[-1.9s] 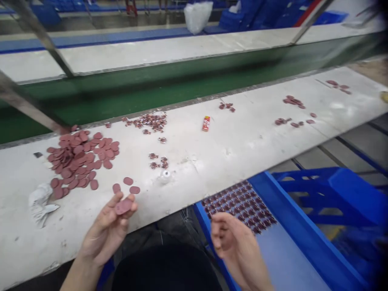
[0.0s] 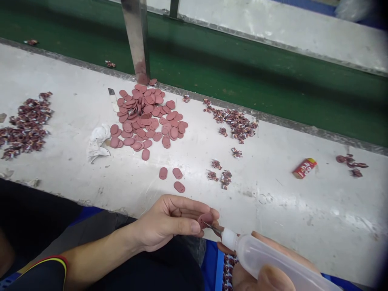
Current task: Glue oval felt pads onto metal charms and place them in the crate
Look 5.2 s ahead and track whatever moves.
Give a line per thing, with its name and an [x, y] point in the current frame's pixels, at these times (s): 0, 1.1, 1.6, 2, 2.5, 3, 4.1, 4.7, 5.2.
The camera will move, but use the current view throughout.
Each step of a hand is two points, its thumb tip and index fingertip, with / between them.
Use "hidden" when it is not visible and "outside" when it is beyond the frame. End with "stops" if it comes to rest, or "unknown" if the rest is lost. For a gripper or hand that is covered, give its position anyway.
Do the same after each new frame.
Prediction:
pink oval felt pad: [206, 220] [209, 224] [210, 227] [211, 226] [201, 212] [192, 206] [200, 216] [202, 216] [205, 217]
red and silver metal charm: [227, 175] [227, 175] [227, 175] [227, 175] [227, 175] [227, 175] [208, 216] stops
left hand: [206, 231]/[209, 209] [208, 236]/[211, 212] [208, 236]/[212, 214] [208, 235]/[213, 214] [199, 217]/[205, 201] [189, 210]/[195, 195] [200, 224]/[202, 204] [204, 221]/[199, 222] [204, 221]/[202, 223]

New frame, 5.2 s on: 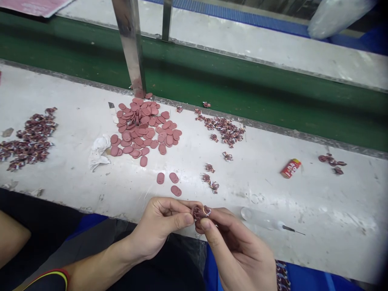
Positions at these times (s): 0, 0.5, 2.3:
right hand: [202, 220]/[200, 212] [201, 216]/[198, 209] outside

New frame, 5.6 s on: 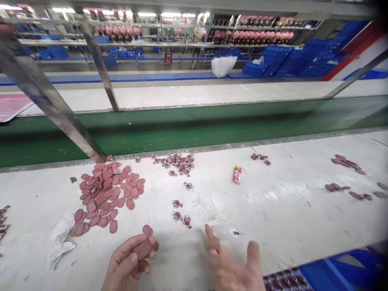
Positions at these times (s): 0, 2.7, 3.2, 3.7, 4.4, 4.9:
clear plastic glue bottle: [224, 233] hidden hidden hidden [199, 235] [199, 235]
pink oval felt pad: [142, 250] [171, 265] [172, 268] [172, 267] [151, 253] [154, 254]
red and silver metal charm: [187, 221] [187, 221] [187, 221] [187, 221] [187, 221] [202, 250]
left hand: [137, 251]/[143, 237] [169, 266]/[176, 251] [169, 268]/[177, 254] [169, 268]/[176, 252] [148, 252]/[155, 241] [151, 252]/[157, 243]

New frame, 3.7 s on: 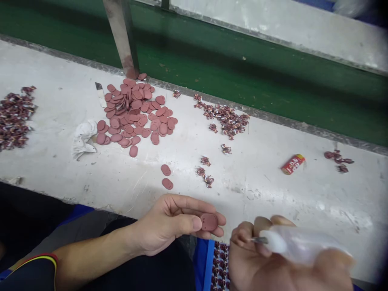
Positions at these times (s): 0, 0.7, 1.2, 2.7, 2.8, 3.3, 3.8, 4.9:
pink oval felt pad: [209, 221] [179, 194] [182, 197] [193, 206] [192, 206] [192, 207] stops
red and silver metal charm: [209, 180] [209, 180] [232, 217] [204, 207] stops
left hand: [207, 222]/[216, 210] [177, 192]/[185, 186] [179, 194]/[188, 188] [193, 215]/[193, 199] [194, 216]/[190, 207] [192, 211]/[191, 212] [193, 212]/[194, 215] [192, 214]/[194, 216]

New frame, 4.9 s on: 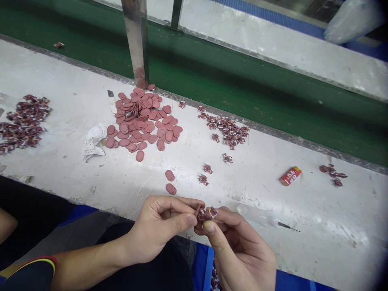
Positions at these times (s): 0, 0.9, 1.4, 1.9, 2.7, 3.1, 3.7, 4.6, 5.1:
clear plastic glue bottle: [258, 216] [258, 216] [258, 216] [258, 216] [258, 216] [304, 275] [292, 274] [294, 283] [290, 285]
pink oval felt pad: [198, 213] outside outside outside hidden hidden hidden hidden hidden
pink oval felt pad: [170, 175] [171, 176] [167, 189] [170, 202] [208, 232] [215, 235] [216, 234] [215, 238] [214, 238]
red and silver metal charm: [207, 214] outside outside outside hidden hidden hidden hidden hidden
left hand: [198, 218]/[201, 219] [174, 180]/[177, 178] [172, 192]/[170, 182] [174, 198]/[175, 190] [199, 224]/[204, 216] [207, 233]/[212, 220] [210, 236]/[216, 220] stops
right hand: [206, 219]/[208, 215] outside outside outside [300, 235]/[253, 208] [335, 283]/[275, 245] [283, 254]/[263, 249] [281, 265]/[264, 250] [278, 263]/[264, 259]

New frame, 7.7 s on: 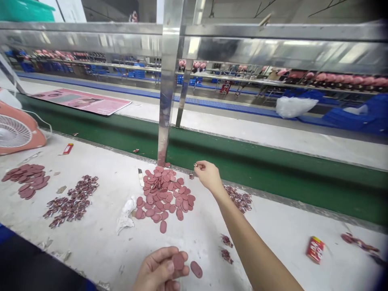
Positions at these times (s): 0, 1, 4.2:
pink oval felt pad: [178, 261] outside outside
pink oval felt pad: [196, 269] [196, 269] [208, 283]
red and silver metal charm: [197, 166] outside outside
left hand: [177, 256]/[177, 248] outside outside/[206, 282]
right hand: [193, 163]/[193, 162] outside/[212, 281] outside

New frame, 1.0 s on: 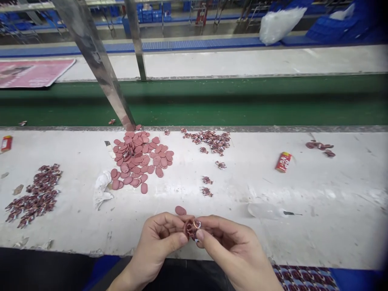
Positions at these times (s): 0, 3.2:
pink oval felt pad: [189, 229] outside
pink oval felt pad: [181, 210] [191, 218]
red and silver metal charm: [195, 226] outside
left hand: [188, 235]/[184, 230] [199, 224]/[190, 218]
right hand: [193, 230]/[187, 220] outside

